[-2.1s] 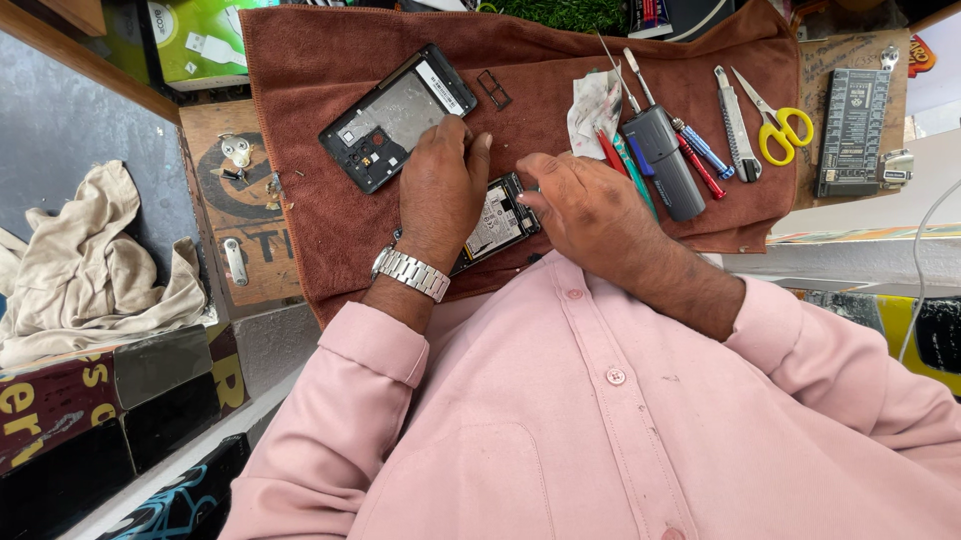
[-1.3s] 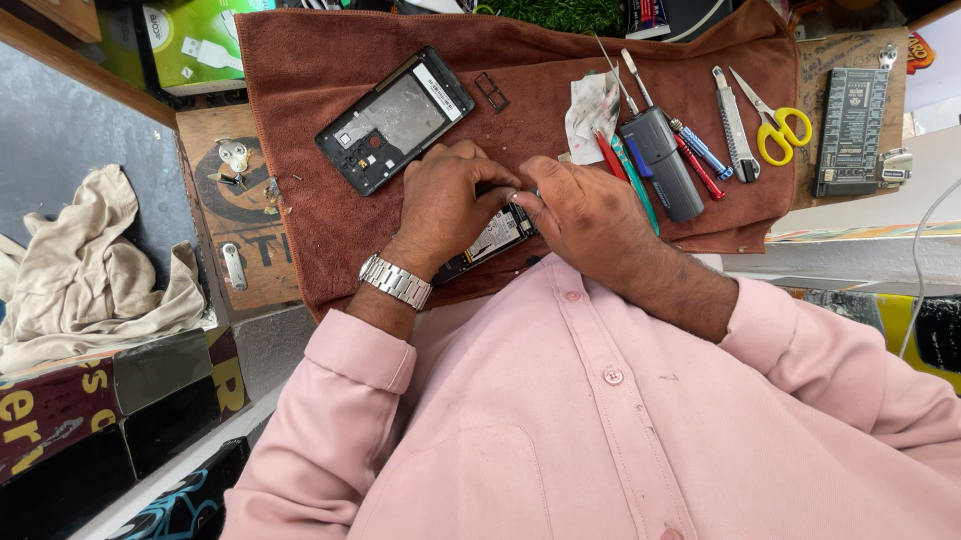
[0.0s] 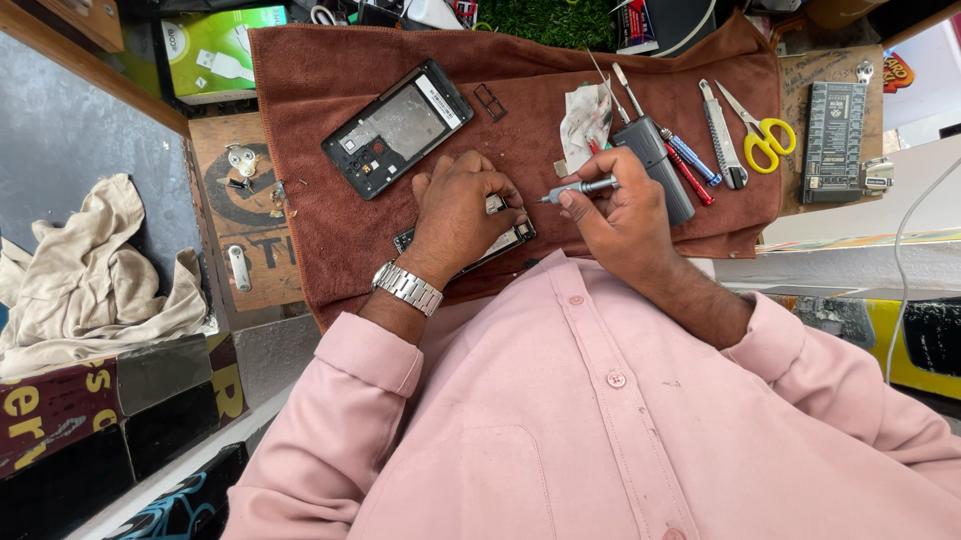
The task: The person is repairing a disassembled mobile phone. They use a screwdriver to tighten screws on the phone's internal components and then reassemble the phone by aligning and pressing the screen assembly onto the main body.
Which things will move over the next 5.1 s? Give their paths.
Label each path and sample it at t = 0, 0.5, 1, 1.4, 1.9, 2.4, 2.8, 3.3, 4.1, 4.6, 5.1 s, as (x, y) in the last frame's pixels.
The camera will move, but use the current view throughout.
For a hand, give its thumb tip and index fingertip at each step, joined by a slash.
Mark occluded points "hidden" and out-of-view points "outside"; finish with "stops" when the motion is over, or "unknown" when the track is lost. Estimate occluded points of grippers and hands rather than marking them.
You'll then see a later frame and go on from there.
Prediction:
grey precision screwdriver: (580, 187) (578, 189) (569, 206) (566, 220) (563, 224) (558, 232) (559, 230) (559, 228) (562, 211) (569, 210) (556, 215)
opened phone body with battery: (488, 240) (489, 243) (510, 224) (424, 236) (422, 237) (423, 236) (423, 238) (513, 219) (487, 229) stops
left hand: (524, 224)/(516, 211) (524, 222)/(516, 212) (525, 249)/(527, 220) (526, 256)/(531, 234) (524, 251)/(532, 237) (527, 251)/(532, 237) (527, 252)/(532, 235) (509, 253)/(496, 167) (478, 159)/(464, 150) (477, 158)/(469, 145) (480, 148)/(464, 156)
right hand: (567, 191)/(584, 173) (565, 197)/(578, 175) (560, 217)/(566, 196) (562, 233)/(564, 207) (563, 237)/(561, 212) (557, 244)/(558, 225) (563, 243)/(551, 228) (573, 239)/(558, 211) (560, 221)/(555, 178) stops

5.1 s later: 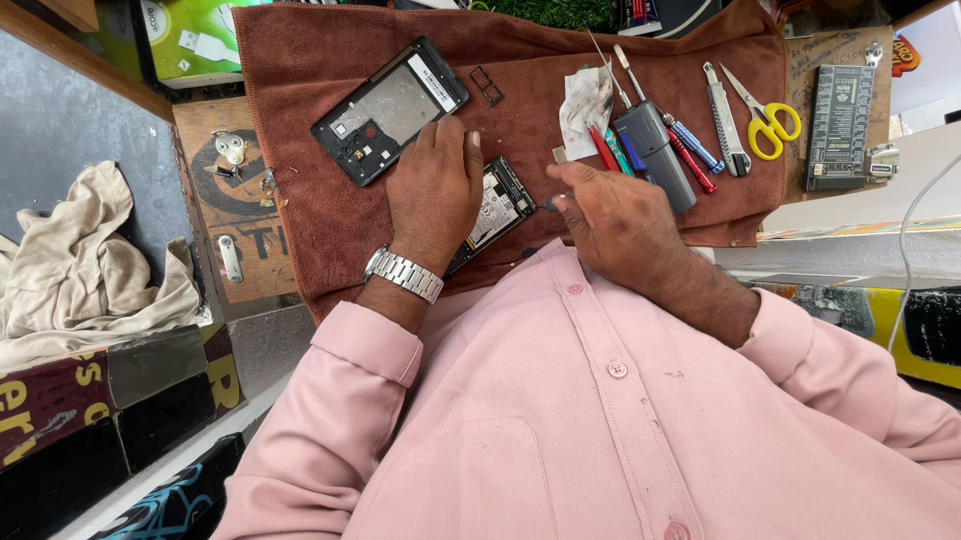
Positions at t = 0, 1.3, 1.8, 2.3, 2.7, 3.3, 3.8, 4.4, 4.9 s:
opened phone body with battery: (491, 210) (491, 210) (491, 210) (491, 210) (491, 210) (491, 210) (491, 210) (491, 210) (475, 226)
left hand: (476, 135)/(460, 143) (475, 128)/(484, 143) (486, 131)/(485, 147) (511, 149)/(501, 156) (507, 145)/(499, 152) (500, 141)/(496, 149) (508, 143)/(492, 158) (505, 151)/(509, 146) (522, 186)/(507, 175)
right hand: (556, 201)/(557, 171) (553, 207)/(551, 160) (552, 202)/(557, 158) (547, 210)/(548, 168) (546, 210)/(554, 168) (546, 208)/(555, 166) (549, 217)/(546, 170) (545, 217)/(532, 176) (548, 209)/(556, 192)

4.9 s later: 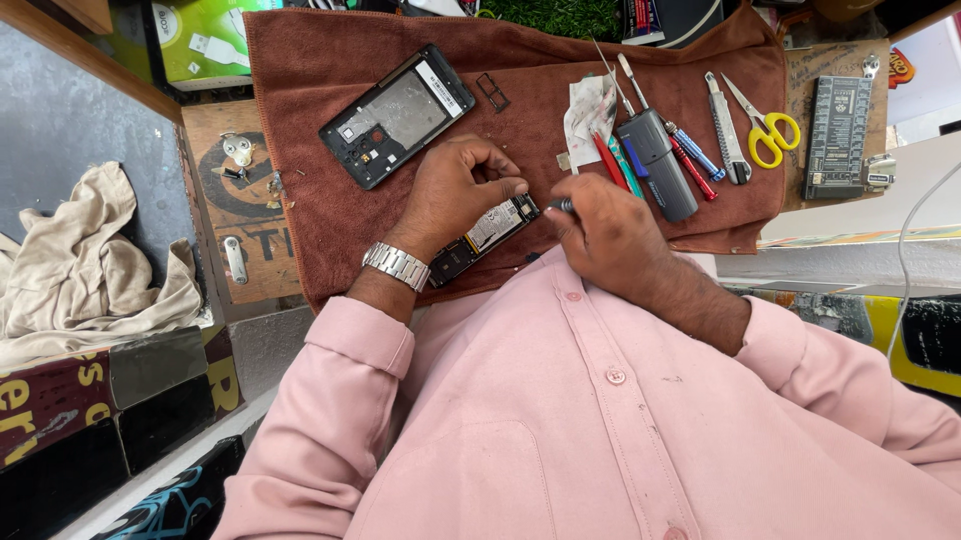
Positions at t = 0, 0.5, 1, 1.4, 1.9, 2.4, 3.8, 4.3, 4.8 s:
grey precision screwdriver: (560, 204) (582, 184) (581, 183) (566, 178) (561, 184) (548, 192) (576, 176) stops
left hand: (526, 191)/(512, 180) (532, 216)/(517, 200) (533, 213)/(518, 199) (531, 217)/(520, 189) (527, 217)/(525, 194) (527, 218)/(523, 192) (532, 214)/(531, 195) (530, 211)/(517, 199) (532, 209)/(509, 196)
right hand: (552, 214)/(560, 198) (572, 186)/(589, 166) (571, 190)/(585, 164) (557, 190)/(562, 167) (557, 195)/(557, 172) (557, 202)/(536, 185) (566, 184)/(578, 154) stops

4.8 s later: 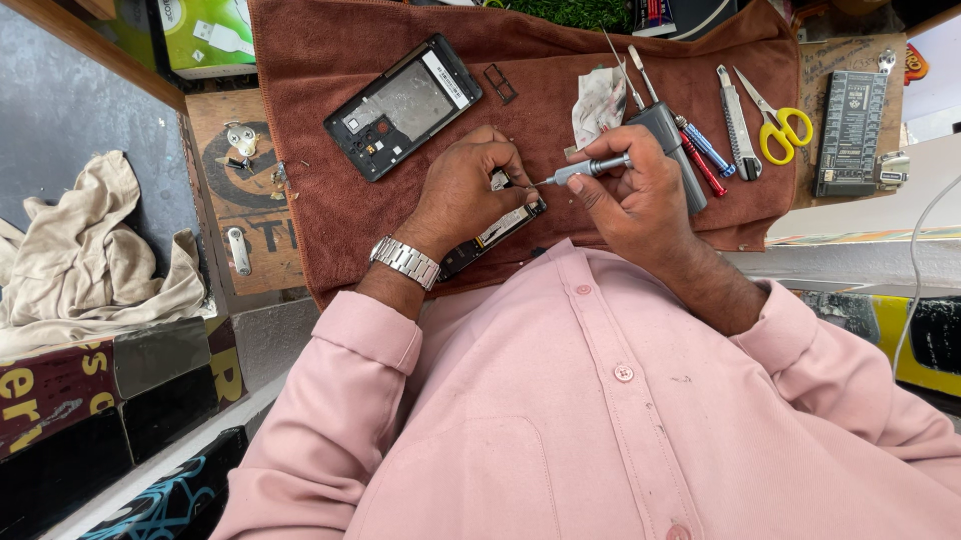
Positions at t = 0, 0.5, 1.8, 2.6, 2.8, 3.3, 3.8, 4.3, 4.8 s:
grey precision screwdriver: (587, 168) (577, 175) (570, 181) (568, 181) (571, 180) (567, 186) (561, 175) (551, 182) (559, 179)
left hand: (538, 203)/(515, 190) (536, 201)/(513, 189) (535, 200)/(512, 186) (531, 208)/(522, 177) (523, 192)/(524, 174) (521, 140)/(528, 130) (514, 169)/(500, 164) (520, 157)/(494, 164) (526, 168)/(492, 169)
right hand: (575, 179)/(591, 150) (571, 189)/(577, 160) (566, 194)/(576, 174) (566, 192)/(575, 172) (570, 192)/(577, 172) (565, 196)/(571, 178) (549, 189)/(555, 156) (549, 197)/(550, 167) (560, 188)/(559, 160)

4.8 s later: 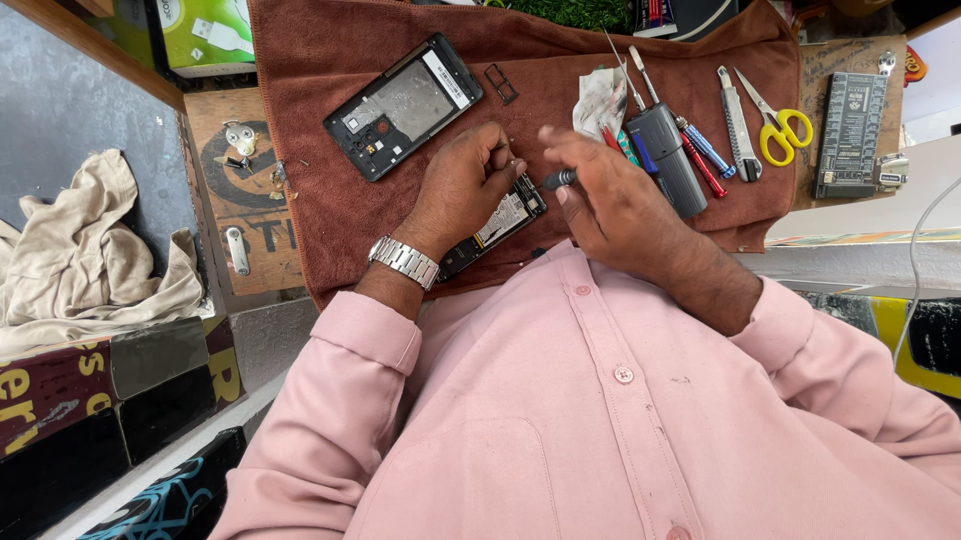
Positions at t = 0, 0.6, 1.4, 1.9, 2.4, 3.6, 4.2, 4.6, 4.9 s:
grey precision screwdriver: (559, 179) hidden hidden (550, 183) hidden (570, 187) (580, 163) (573, 179) (565, 163)
black phone back frame: (402, 108) (402, 108) (402, 108) (402, 108) (402, 108) (402, 108) (405, 102) (460, 125) (460, 112)
left hand: (526, 167)/(492, 169) (517, 160)/(510, 152) (520, 157)/(496, 161) (519, 159)/(499, 154) (516, 156)/(499, 160) (372, 95)/(331, 71) (384, 184)/(328, 101) (421, 211)/(379, 117) (426, 204)/(373, 102)
right hand: (560, 188)/(559, 159) (557, 193)/(549, 160) (556, 191)/(546, 160) (554, 192)/(544, 150) (541, 186)/(543, 162) (586, 192)/(583, 179) (585, 185)/(580, 158) (597, 168)/(601, 133) (575, 181)/(571, 144)

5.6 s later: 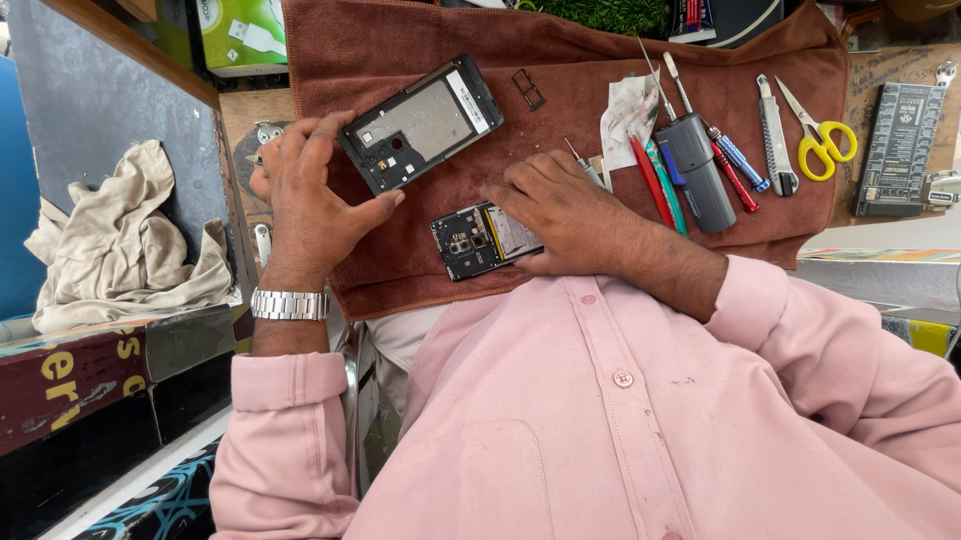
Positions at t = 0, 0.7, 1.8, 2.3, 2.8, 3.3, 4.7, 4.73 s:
opened phone body with battery: (497, 235) (582, 175) (631, 190) (651, 171) (633, 192) (625, 198) stops
black phone back frame: (420, 127) (490, 189) (507, 192) (473, 188) stops
left hand: (402, 205)/(350, 120) (448, 248)/(445, 155) (453, 245)/(441, 150) (487, 226)/(443, 117) (602, 193)/(577, 139) (596, 189)/(574, 154) (579, 186)/(570, 155) (578, 186)/(570, 156)
right hand: (521, 268)/(487, 192) (626, 169)/(563, 180) (637, 165)/(630, 213) (653, 168)/(647, 235) (637, 178)/(607, 261) (636, 178)/(604, 262) stops

